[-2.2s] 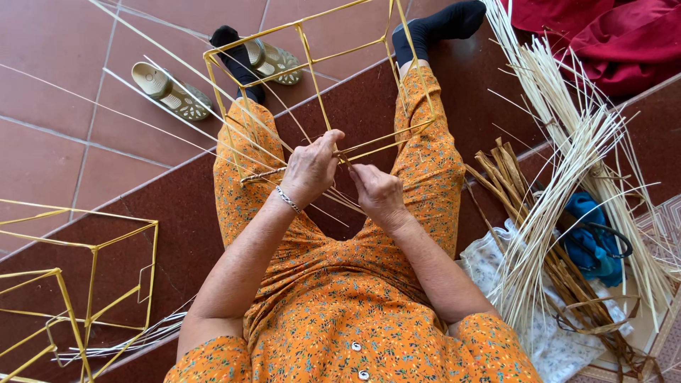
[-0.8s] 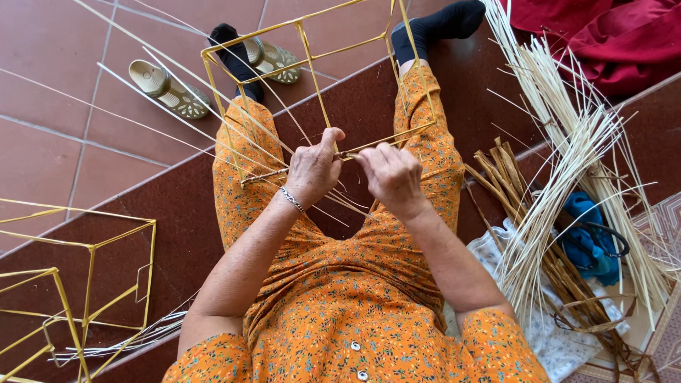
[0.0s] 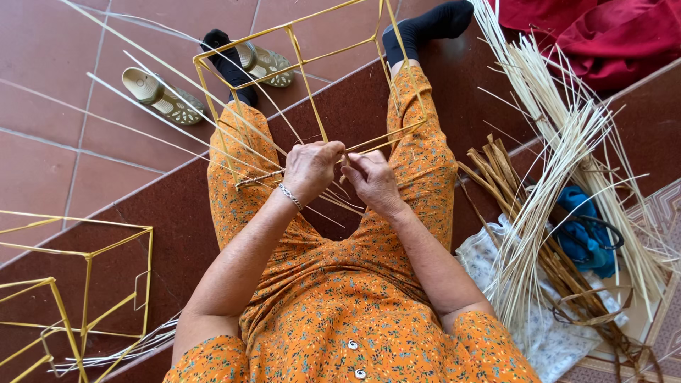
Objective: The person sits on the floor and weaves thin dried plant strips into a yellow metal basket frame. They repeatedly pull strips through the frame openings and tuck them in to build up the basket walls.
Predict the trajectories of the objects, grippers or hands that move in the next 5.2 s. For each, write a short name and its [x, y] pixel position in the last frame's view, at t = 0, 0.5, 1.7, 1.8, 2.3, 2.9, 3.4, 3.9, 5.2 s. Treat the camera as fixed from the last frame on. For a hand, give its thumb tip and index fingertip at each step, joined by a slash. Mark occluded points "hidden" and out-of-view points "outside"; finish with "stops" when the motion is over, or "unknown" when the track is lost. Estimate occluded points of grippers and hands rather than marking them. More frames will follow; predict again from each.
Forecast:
yellow metal basket frame: [310, 91] [305, 87] [319, 80] [320, 80] [330, 85] [326, 86] [321, 85] [330, 81] [322, 94]
brown dried plant strip: [345, 160] [350, 168] [356, 134] [358, 137] [362, 132] [360, 130] [357, 129] [361, 115] [361, 115]
thin pale plant strip: hidden hidden [538, 162] [475, 216] [572, 212] [680, 231] [480, 161] [455, 136] [392, 171]
left hand: [334, 156]/[340, 154] [331, 155]/[345, 141] [337, 141]/[342, 139] [337, 141]/[342, 139] [339, 136]/[343, 135] [337, 136]/[341, 135] [338, 139]/[341, 137] [373, 149]/[376, 143] [325, 154]/[342, 149]
right hand: [346, 167]/[350, 161] [352, 179]/[356, 176] [503, 200]/[501, 197] [480, 198]/[479, 197] [537, 230]/[537, 237] [652, 243]/[657, 238] [454, 195]/[458, 196] [440, 200]/[439, 198] [427, 175]/[410, 167]

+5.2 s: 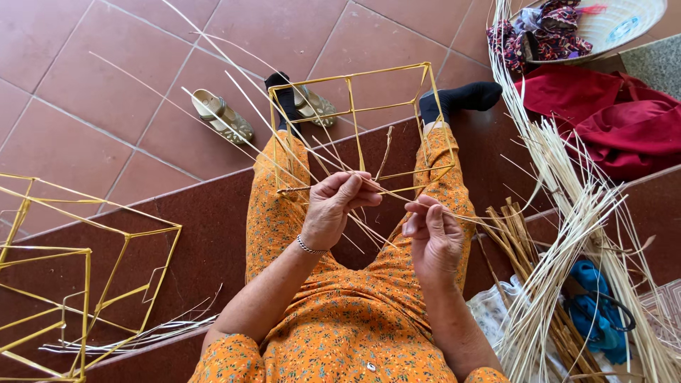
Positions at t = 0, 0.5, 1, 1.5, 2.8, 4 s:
brown dried plant strip: [386, 152] [386, 152] [386, 152] [364, 183] [370, 194] [373, 176]
thin pale plant strip: [410, 201] [460, 188] [396, 139] [343, 102] [363, 136] [339, 142]
left hand: [352, 178]/[367, 176] [362, 181]/[370, 188] [374, 165]/[381, 155] [352, 153]/[351, 144] [371, 170]/[369, 171] [370, 178]/[366, 173]
right hand: [440, 209]/[425, 200] [470, 185]/[458, 187] [413, 174]/[403, 164] [368, 191]/[371, 178] [375, 196]/[373, 195] [372, 159]/[376, 162]

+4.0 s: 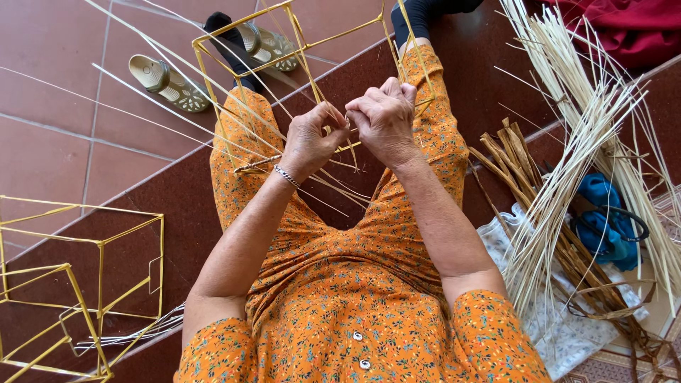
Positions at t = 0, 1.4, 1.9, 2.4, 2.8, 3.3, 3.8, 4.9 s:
yellow metal basket frame: [313, 83] [313, 79] [315, 80] [314, 81] [312, 82] [314, 82] [308, 83] [315, 67]
brown dried plant strip: [349, 128] [349, 149] [360, 141] [360, 132] [358, 144] [359, 136] [369, 134] [338, 149]
thin pale plant strip: [303, 94] [305, 78] [314, 82] [336, 80] [345, 83] [326, 81] [360, 81] [341, 77]
left hand: [347, 130]/[341, 126] [346, 133]/[346, 135] [351, 141]/[354, 130] [353, 141]/[354, 133] [352, 148]/[355, 145] [356, 150]/[350, 129] [350, 141]/[356, 136] [343, 142]/[341, 141]
right hand: [345, 108]/[349, 111] [351, 161]/[353, 153] [363, 136]/[370, 137] [363, 117]/[372, 104] [359, 153]/[365, 142] [362, 128]/[367, 130] [379, 129]/[380, 132] [337, 152]/[339, 160]

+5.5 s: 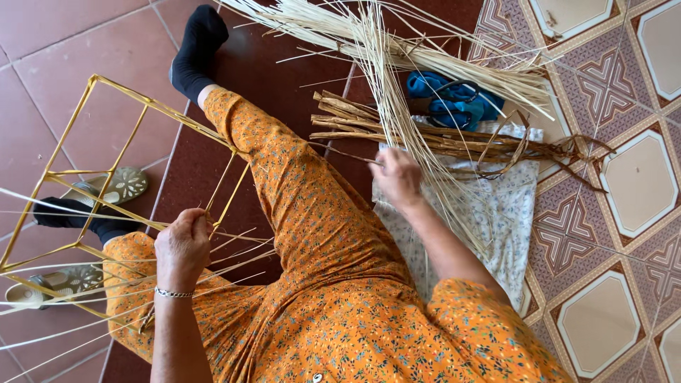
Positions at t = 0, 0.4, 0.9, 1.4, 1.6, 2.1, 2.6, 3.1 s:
yellow metal basket frame: [126, 194] [131, 191] [131, 194] [129, 194] [124, 193] [133, 205] [128, 215] [149, 212]
thin pale plant strip: [90, 215] [104, 212] [98, 215] [78, 212] [65, 210] outside stops
thin pale plant strip: [367, 160] [396, 169] [402, 172] [404, 181] [350, 170] [153, 180] [154, 199] [51, 274]
left hand: [202, 214]/[205, 212] [199, 213]/[204, 210] [199, 213]/[204, 211] [198, 212]/[199, 204] [201, 211]/[199, 203] [203, 220]/[207, 208] [194, 220]/[199, 220] outside
right hand: [372, 160]/[380, 160] [406, 166]/[412, 171] [417, 169]/[427, 176] [429, 195]/[429, 200] [420, 207]/[421, 209] [240, 222]/[245, 225] [223, 217]/[222, 216] [230, 216]/[231, 215]

